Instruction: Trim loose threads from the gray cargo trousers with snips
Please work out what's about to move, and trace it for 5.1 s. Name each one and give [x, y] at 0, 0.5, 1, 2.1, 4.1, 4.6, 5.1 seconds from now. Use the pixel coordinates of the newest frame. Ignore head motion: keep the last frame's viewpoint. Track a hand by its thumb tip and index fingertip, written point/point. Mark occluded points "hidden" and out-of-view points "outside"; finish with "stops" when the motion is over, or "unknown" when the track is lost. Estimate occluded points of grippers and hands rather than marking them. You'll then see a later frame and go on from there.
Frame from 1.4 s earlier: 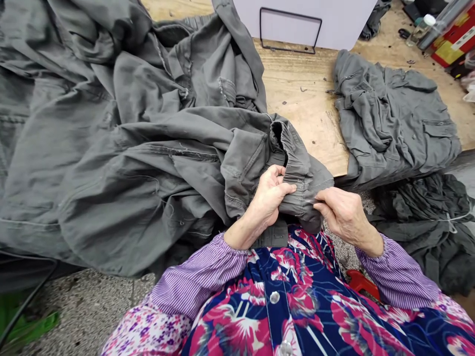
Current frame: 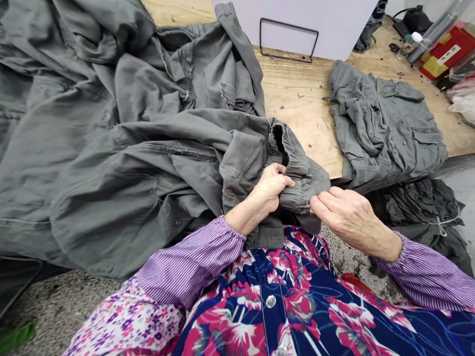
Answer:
gray cargo trousers: [199, 184] [197, 183] [202, 179] [215, 168] hidden hidden [129, 156]
small thread snips: [307, 206] [315, 202] hidden [345, 202] hidden hidden hidden
left hand: [294, 185]/[289, 173] [296, 181]/[288, 171] [322, 198]/[320, 187] [336, 182]/[328, 174] unknown
right hand: [319, 208]/[319, 211] [318, 209]/[322, 206] [330, 192]/[327, 199] [341, 205]/[340, 201] unknown

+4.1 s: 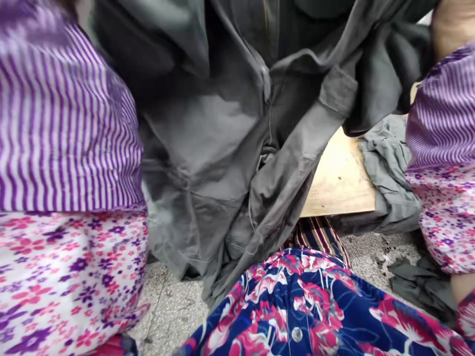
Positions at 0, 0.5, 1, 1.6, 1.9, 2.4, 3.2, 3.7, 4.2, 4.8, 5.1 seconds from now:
gray cargo trousers: hidden hidden [235, 185] [224, 176] [223, 174] [223, 174] [221, 173] [223, 173] [229, 185] [217, 177] [225, 173]
small thread snips: hidden hidden hidden [335, 155] [333, 154] [345, 163] [329, 157] [318, 161] [318, 162] [314, 172] [340, 187]

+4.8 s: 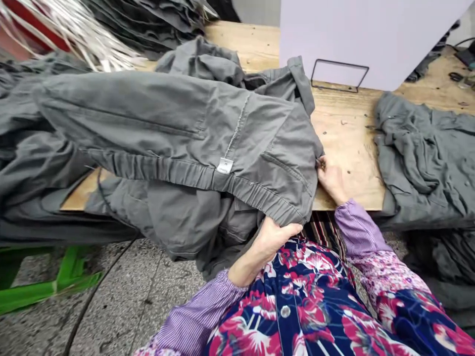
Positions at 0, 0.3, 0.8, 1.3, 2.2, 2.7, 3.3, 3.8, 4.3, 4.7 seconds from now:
gray cargo trousers: [208, 158] [215, 155] [216, 156] [215, 156] [215, 158] [214, 157] [224, 174] [231, 176] [222, 178] [221, 178]
small thread snips: [320, 163] [348, 183] [328, 225] [336, 205] [349, 188] [320, 200] [329, 182] [345, 188] [293, 210] [294, 208]
left hand: [303, 224]/[294, 201] [301, 212]/[295, 201] [303, 205]/[298, 205] [307, 215]/[307, 213] [299, 225]/[298, 215] [298, 228]/[298, 224] [250, 209]/[249, 210] [261, 205]/[259, 192] [271, 212]/[261, 190] [267, 213]/[258, 189]
right hand: [324, 164]/[318, 161] [336, 180]/[332, 181] [319, 219]/[317, 225] [332, 210]/[331, 201] [347, 192]/[343, 188] [321, 205]/[318, 200] [314, 185]/[323, 177] [335, 188]/[336, 188] [283, 205]/[282, 213] [292, 216]/[290, 202]

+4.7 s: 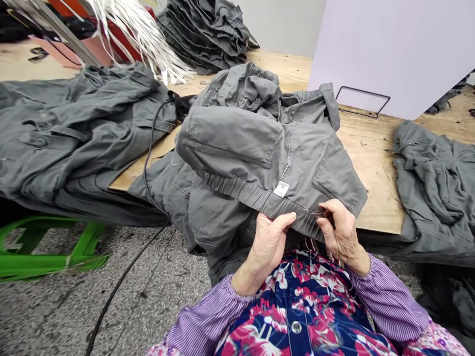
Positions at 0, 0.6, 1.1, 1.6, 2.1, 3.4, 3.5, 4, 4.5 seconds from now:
gray cargo trousers: [260, 176] [259, 176] [258, 179] [258, 179] [258, 182] [254, 184] stops
small thread snips: [321, 213] [312, 212] [297, 215] [318, 211] [302, 219] [289, 208] [289, 207] [299, 200] [293, 203]
left hand: [297, 213]/[290, 191] [296, 213]/[288, 195] [290, 210]/[287, 208] [287, 211]/[284, 211] [291, 213]/[288, 214] [283, 212]/[279, 207] [283, 213]/[279, 206] [285, 215]/[281, 211] [286, 217]/[281, 209]
right hand: [319, 220]/[317, 207] [311, 217]/[309, 212] [299, 206]/[293, 210] [314, 221]/[313, 205] [302, 215]/[297, 219] [294, 213]/[293, 207] [292, 211]/[291, 206] [300, 206]/[298, 202] [297, 207]/[297, 208]

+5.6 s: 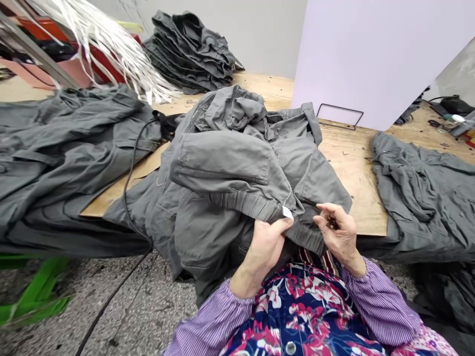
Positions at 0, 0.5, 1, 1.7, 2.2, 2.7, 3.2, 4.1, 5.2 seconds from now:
gray cargo trousers: [249, 196] [256, 192] stops
small thread snips: [330, 220] [312, 235] [314, 218] [313, 209] [335, 187] [309, 211] [308, 213] [308, 216] [319, 209]
left hand: [295, 220]/[288, 210] [313, 204]/[303, 207] [301, 199]/[301, 205] [302, 204]/[297, 201] [301, 209]/[296, 209] [303, 209]/[298, 209] [300, 208]/[296, 207] [301, 207]/[296, 208] [307, 208]/[302, 207]
right hand: [315, 218]/[315, 211] [307, 229]/[302, 219] [313, 211]/[303, 209] [315, 212]/[314, 207] [330, 196]/[326, 189] [312, 214]/[312, 212] [313, 218]/[313, 220] [312, 221]/[312, 220] [320, 212]/[318, 210]

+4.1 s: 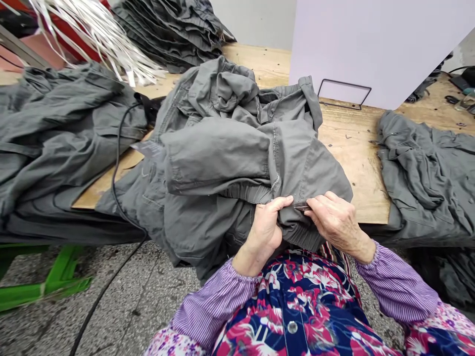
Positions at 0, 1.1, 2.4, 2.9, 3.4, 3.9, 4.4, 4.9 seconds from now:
gray cargo trousers: [243, 182] [244, 182] [241, 183] [240, 183] [240, 184] [241, 187] [250, 192] [263, 195]
small thread snips: [303, 207] [315, 199] [306, 196] [307, 205] [309, 207] [356, 170] [375, 189] [386, 181]
left hand: [294, 198]/[289, 198] [301, 198]/[295, 197] [299, 202]/[294, 201] [297, 202]/[291, 204] [297, 202]/[290, 203] [271, 201]/[264, 192] [255, 210]/[248, 200] [239, 227]/[229, 220]
right hand: [307, 212]/[307, 210] [316, 203]/[314, 200] [309, 201]/[309, 200] [311, 210]/[312, 210] [313, 209]/[314, 208] [338, 176]/[348, 162] [364, 186]/[362, 189] [373, 179]/[372, 180]

